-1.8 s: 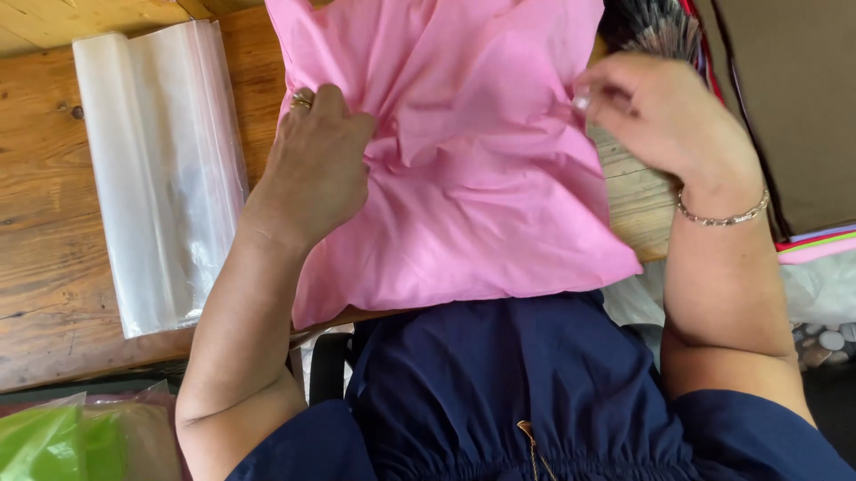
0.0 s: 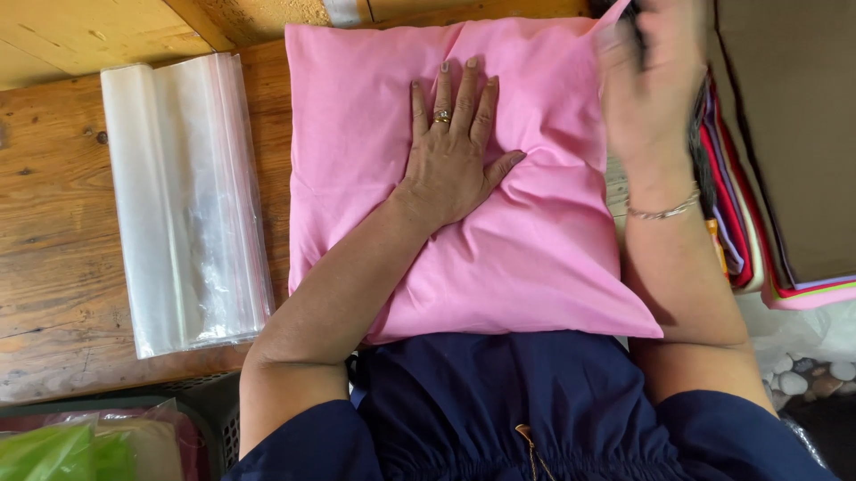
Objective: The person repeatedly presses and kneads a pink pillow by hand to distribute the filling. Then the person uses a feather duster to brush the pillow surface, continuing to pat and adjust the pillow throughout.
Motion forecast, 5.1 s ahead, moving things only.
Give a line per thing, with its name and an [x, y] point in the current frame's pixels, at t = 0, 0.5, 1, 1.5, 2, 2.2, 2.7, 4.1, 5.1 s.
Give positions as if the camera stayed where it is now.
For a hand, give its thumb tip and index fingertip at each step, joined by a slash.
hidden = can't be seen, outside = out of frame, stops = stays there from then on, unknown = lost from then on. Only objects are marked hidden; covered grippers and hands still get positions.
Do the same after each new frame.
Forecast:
pink pillow: [457, 176] [457, 175] [461, 180] [463, 183] [454, 171] [450, 173] [442, 183] [490, 221] [479, 193]
feather duster: [698, 134] [698, 134] [698, 134] [698, 134] [698, 134] [698, 134] [698, 134] [698, 134] [694, 212]
left hand: [523, 155]/[494, 79] [455, 103]/[426, 41] [432, 92]/[419, 70] [418, 116]/[395, 70] [375, 62]/[339, 26] [457, 117]/[397, 34] [380, 78]/[366, 98] [464, 215]/[458, 192] [515, 228]/[483, 150]

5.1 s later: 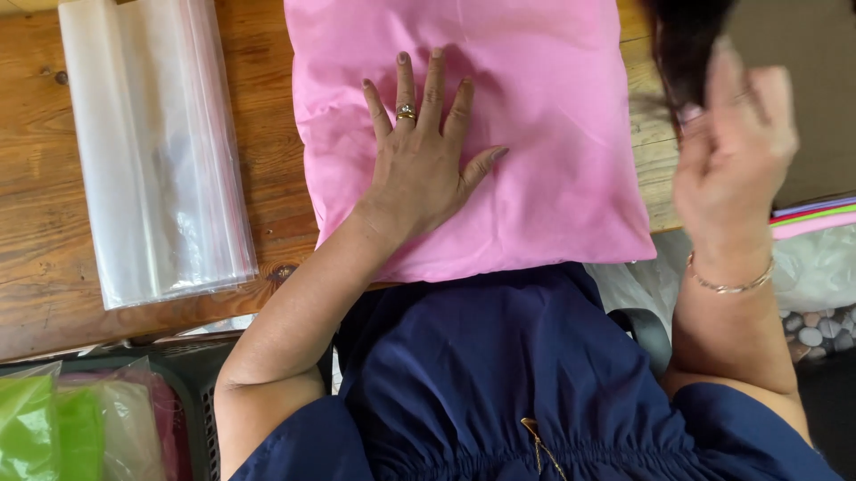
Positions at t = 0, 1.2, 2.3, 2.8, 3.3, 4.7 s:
pink pillow: [465, 118] [479, 116] [470, 110] [468, 114] [476, 108] [446, 109]
feather duster: [689, 60] [572, 70] [539, 87] [512, 104] [506, 112] [590, 83]
left hand: [503, 153]/[469, 72] [428, 62]/[387, 47] [472, 95]/[428, 86] [471, 111]/[456, 48] [463, 104]/[436, 40] [474, 104]/[398, 39]
right hand: [707, 112]/[718, 42] [637, 117]/[617, 78] [610, 124]/[592, 95] [594, 135]/[560, 99] [585, 154]/[563, 120] [650, 156]/[632, 104]

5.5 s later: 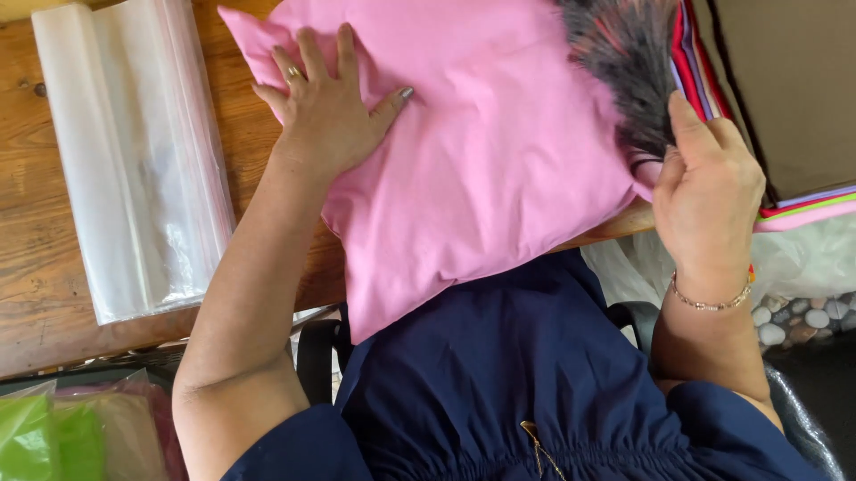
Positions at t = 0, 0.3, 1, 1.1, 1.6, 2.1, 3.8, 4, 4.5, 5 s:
pink pillow: [455, 134] [454, 114] [473, 119] [468, 107] [449, 123] [460, 116] [479, 111] [488, 105] [459, 79] [445, 93]
feather duster: [639, 73] [563, 107] [650, 87] [647, 110] [640, 79] [624, 65] [689, 72] [666, 76] [501, 136] [610, 69]
left hand: [408, 86]/[337, 21] [394, 79]/[332, 9] [411, 81]/[369, 63] [403, 82]/[366, 105] [473, 181]/[438, 182] [459, 95]/[411, 22] [475, 84]/outside [461, 49]/[439, 34] [469, 96]/[418, 31] [503, 128]/[458, 47]
right hand: [680, 154]/[667, 100] [640, 168]/[615, 131] [703, 170]/[695, 119] [731, 190]/[719, 143] [717, 158]/[695, 103] [678, 135]/[661, 88] [726, 143]/[719, 90] [713, 143]/[703, 96] [616, 200]/[576, 154] [667, 140]/[645, 82]

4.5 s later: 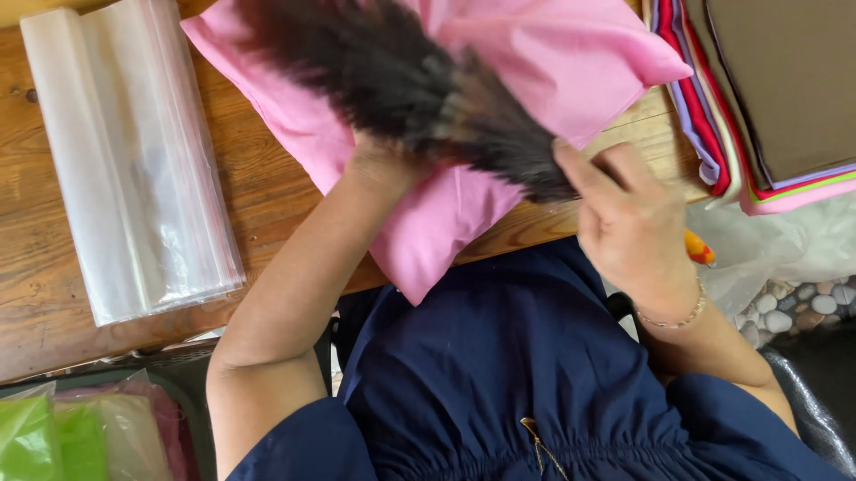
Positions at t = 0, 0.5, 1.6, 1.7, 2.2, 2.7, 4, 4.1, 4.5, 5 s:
pink pillow: [448, 73] [434, 87] [449, 119] [455, 121] [445, 122] [444, 125] [461, 128] [462, 128] [454, 96] [506, 144]
feather duster: [488, 127] [596, 57] [583, 60] [644, 51] [596, 45] [539, 112] [638, 10] stops
left hand: [458, 90]/[405, 26] [493, 121]/[446, 41] [435, 97]/[381, 7] [446, 102]/[390, 7] [442, 103]/[385, 15] [396, 77]/[372, 19] [390, 72]/[257, 17] [384, 86]/[259, 20] [313, 47]/outside [324, 200]/[345, 151]
right hand: [607, 188]/[564, 144] [657, 127]/[632, 69] [659, 121]/[635, 79] [696, 108]/[681, 59] [657, 105]/[636, 63] [615, 178]/[595, 133] [589, 52]/[609, 52] [561, 54]/[584, 49] [574, 45]/[574, 21] [666, 51]/[643, 38]

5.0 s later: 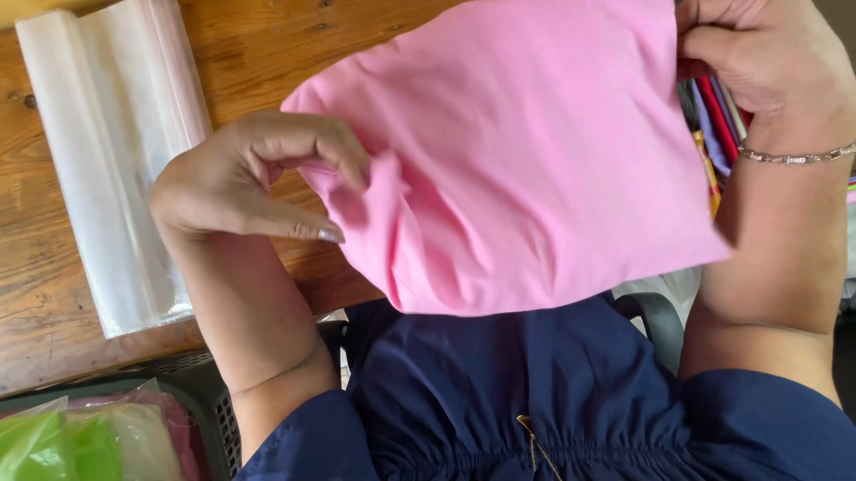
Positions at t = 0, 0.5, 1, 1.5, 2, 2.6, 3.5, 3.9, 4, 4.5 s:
pink pillow: [522, 160] [478, 137] [472, 97] [486, 111] [502, 118] [495, 112] [477, 95] [487, 100] [489, 99] [459, 103]
feather duster: [687, 100] [687, 100] [651, 36] [684, 38] [699, 24] [697, 53] [534, 71] [502, 66] [433, 139] [590, 50]
left hand: [339, 227]/[360, 178] [383, 95]/[277, 46] [414, 74]/outside [492, 168]/[472, 89] [479, 156]/[445, 76] [466, 136]/[384, 79] [460, 130]/[419, 72] [487, 150]/[431, 108] [479, 157]/[440, 138] [467, 108]/[410, 62]
right hand: [685, 58]/[661, 46] [564, 74]/[570, 52] [648, 92]/[676, 49] [702, 97]/[702, 23] [736, 86]/[725, 29] [727, 118]/[723, 61] [618, 111]/[588, 72] [579, 128]/[544, 72] [523, 158]/[480, 107] [648, 108]/[621, 51]

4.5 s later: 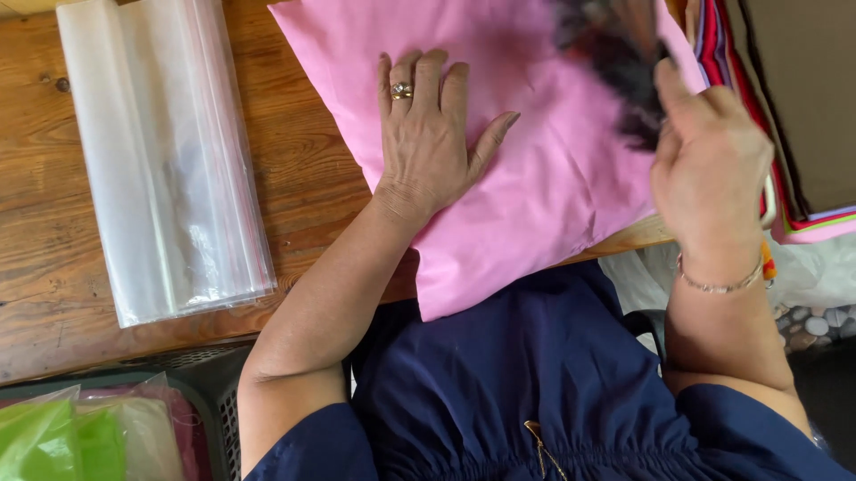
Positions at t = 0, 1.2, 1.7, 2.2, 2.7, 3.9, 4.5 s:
pink pillow: [502, 107] [481, 115] [473, 107] [459, 138] [461, 128] [454, 119] [471, 120]
feather duster: [631, 64] [560, 116] [642, 81] [636, 63] [647, 82] [603, 79] [602, 42]
left hand: [510, 112]/[456, 64] [475, 118]/[426, 81] [490, 118]/[407, 68] [505, 121]/[468, 66] [516, 152]/[470, 61] [515, 154]/[466, 75] [521, 162]/[495, 77]
right hand: [681, 124]/[659, 67] [646, 172]/[617, 126] [653, 154]/[666, 129] [661, 120]/[668, 64] [690, 150]/[677, 99] [680, 124]/[644, 75] [661, 82]/[626, 28]

